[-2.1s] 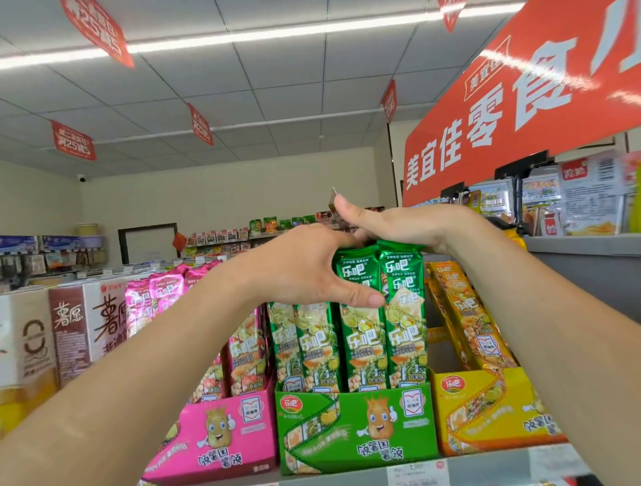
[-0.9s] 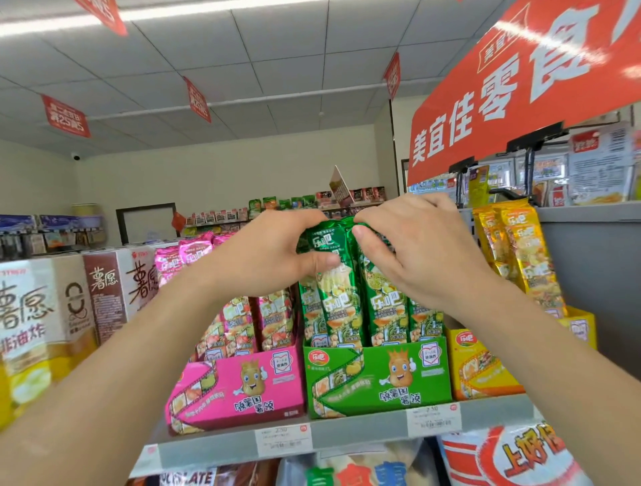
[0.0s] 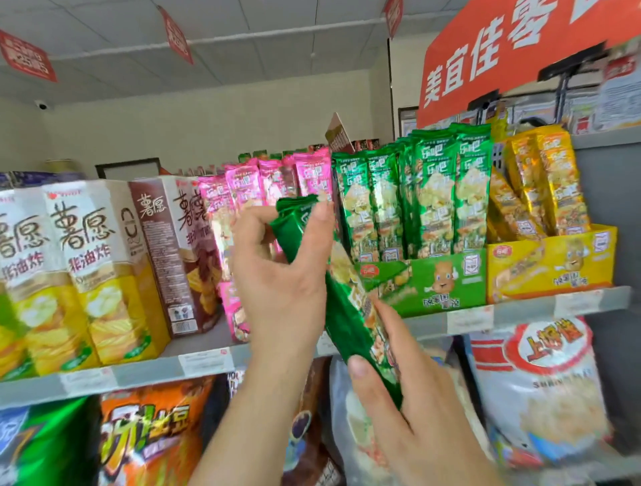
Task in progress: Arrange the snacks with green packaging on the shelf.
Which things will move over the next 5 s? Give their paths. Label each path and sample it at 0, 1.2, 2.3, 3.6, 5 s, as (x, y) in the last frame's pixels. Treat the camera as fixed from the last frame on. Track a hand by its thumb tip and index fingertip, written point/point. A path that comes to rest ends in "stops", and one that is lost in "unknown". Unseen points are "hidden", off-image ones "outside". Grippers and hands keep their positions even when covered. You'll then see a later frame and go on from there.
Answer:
green snack packet: (343, 296) (422, 408) (367, 309) (360, 118) (406, 212)
left hand: (319, 203)/(301, 226) (367, 328)/(362, 309) (310, 195)/(342, 221) (346, 43)/(350, 8) (379, 167)/(363, 168)
right hand: (354, 375)/(362, 287) outside/(436, 467) (418, 383)/(415, 333) (419, 226)/(430, 184) (404, 160)/(396, 142)

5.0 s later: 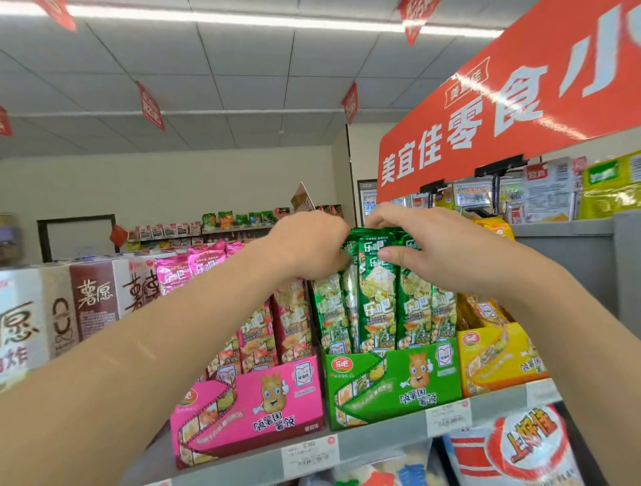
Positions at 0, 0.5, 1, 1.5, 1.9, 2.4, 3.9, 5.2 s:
green snack packet: (351, 296) (350, 287) (315, 165) (292, 364) (332, 443) outside outside (341, 409)
left hand: (348, 250)/(333, 250) (360, 257)/(351, 235) (297, 98)/(275, 76) (246, 250)/(224, 243) (286, 330)/(271, 364) (284, 401)/(300, 366) outside/(251, 478) (348, 379)/(330, 358)
right hand: (373, 249)/(364, 231) (366, 236)/(376, 246) (363, 233)/(370, 237) (381, 293)/(363, 269) outside/(343, 453) outside outside outside

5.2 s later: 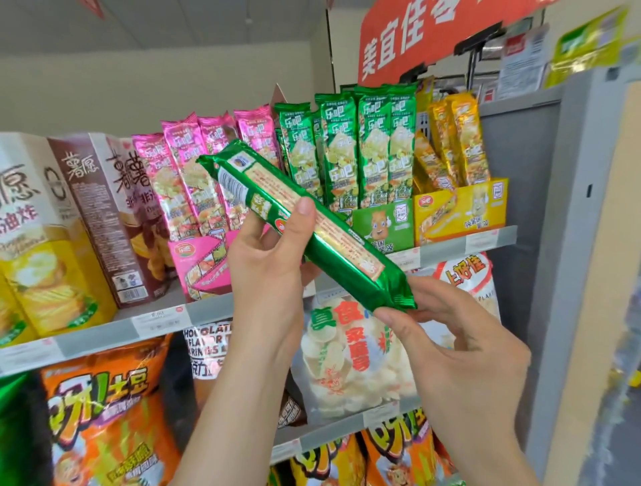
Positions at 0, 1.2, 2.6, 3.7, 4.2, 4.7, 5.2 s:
green snack packet: (309, 228) (302, 69) hidden hidden hidden hidden hidden
green snack packet: hidden hidden hidden hidden hidden (263, 18) (173, 4)
green cardboard snack display box: (376, 226) (376, 226) (376, 226) (365, 240) (373, 232) stops
left hand: (313, 201)/(300, 198) (315, 47)/outside (328, 122)/(306, 122) (322, 126)/(309, 122) (328, 108)/(315, 105) outside outside
right hand: (372, 315)/(403, 278) (324, 23)/outside (295, 66)/(332, 94) (327, 108)/(334, 107) (328, 107)/(335, 99) (322, 89)/(328, 103) (326, 102)/(316, 84)

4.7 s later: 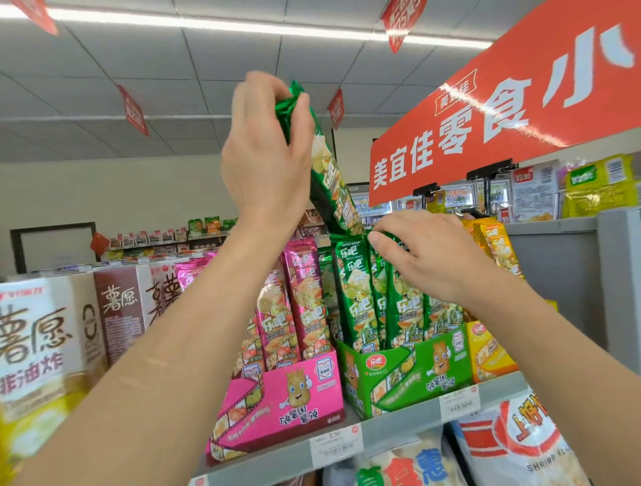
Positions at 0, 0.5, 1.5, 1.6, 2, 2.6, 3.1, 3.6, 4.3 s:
green snack packet: (322, 175) (268, 193) (418, 392) (431, 398) (570, 481) outside outside outside outside
left hand: (293, 92)/(278, 103) (195, 81)/(193, 113) (344, 245)/(343, 277) (351, 263)/(358, 271) (414, 328)/(482, 388) (433, 346)/(564, 417) (541, 416)/(508, 375) (499, 381)/(499, 360) outside/(491, 447)
right hand: (372, 229)/(370, 234) (375, 240)/(363, 221) (451, 466)/(415, 386) outside/(443, 404) outside/(607, 470) unknown

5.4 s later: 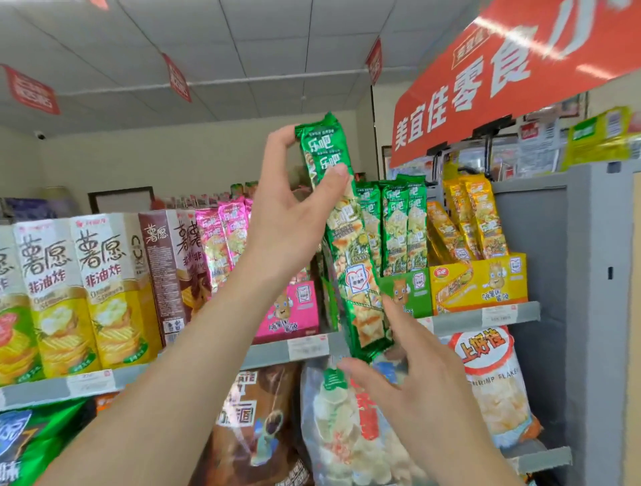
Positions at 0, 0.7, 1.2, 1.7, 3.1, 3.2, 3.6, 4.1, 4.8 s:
green snack packet: (347, 238) (354, 73) (337, 96) (337, 141) hidden hidden hidden hidden hidden
green snack packet: hidden hidden hidden hidden hidden hidden hidden (331, 167) (260, 129)
left hand: (345, 166)/(325, 131) (306, 40)/(316, 49) (330, 206)/(323, 202) (328, 204)/(347, 184) (335, 202)/(335, 197) (337, 197)/(332, 197) (335, 202)/(331, 199) (325, 133)/(320, 136) (214, 29)/(214, 43)
right hand: (345, 372)/(377, 286) (337, 66)/outside (325, 85)/(351, 14) (322, 145)/(335, 91) (333, 208)/(330, 180) (329, 202)/(332, 180) (322, 173)/(337, 177) (332, 186)/(345, 196) (271, 186)/(292, 118)

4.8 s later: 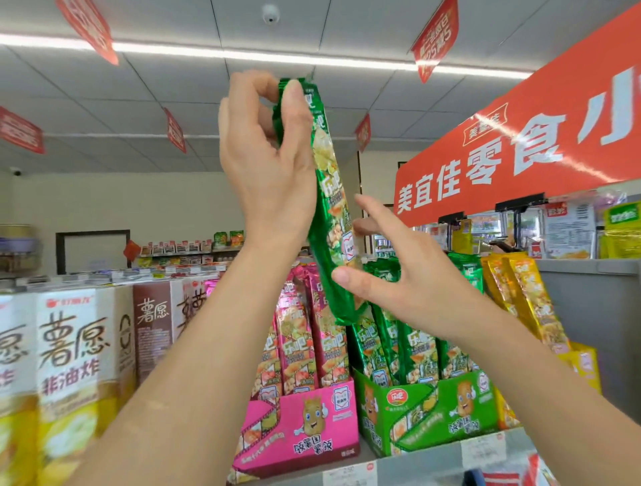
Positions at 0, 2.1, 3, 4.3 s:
green snack packet: (324, 200) outside outside outside
left hand: (287, 86)/(289, 101) (567, 474)/(537, 471) outside (467, 375)/(448, 336)

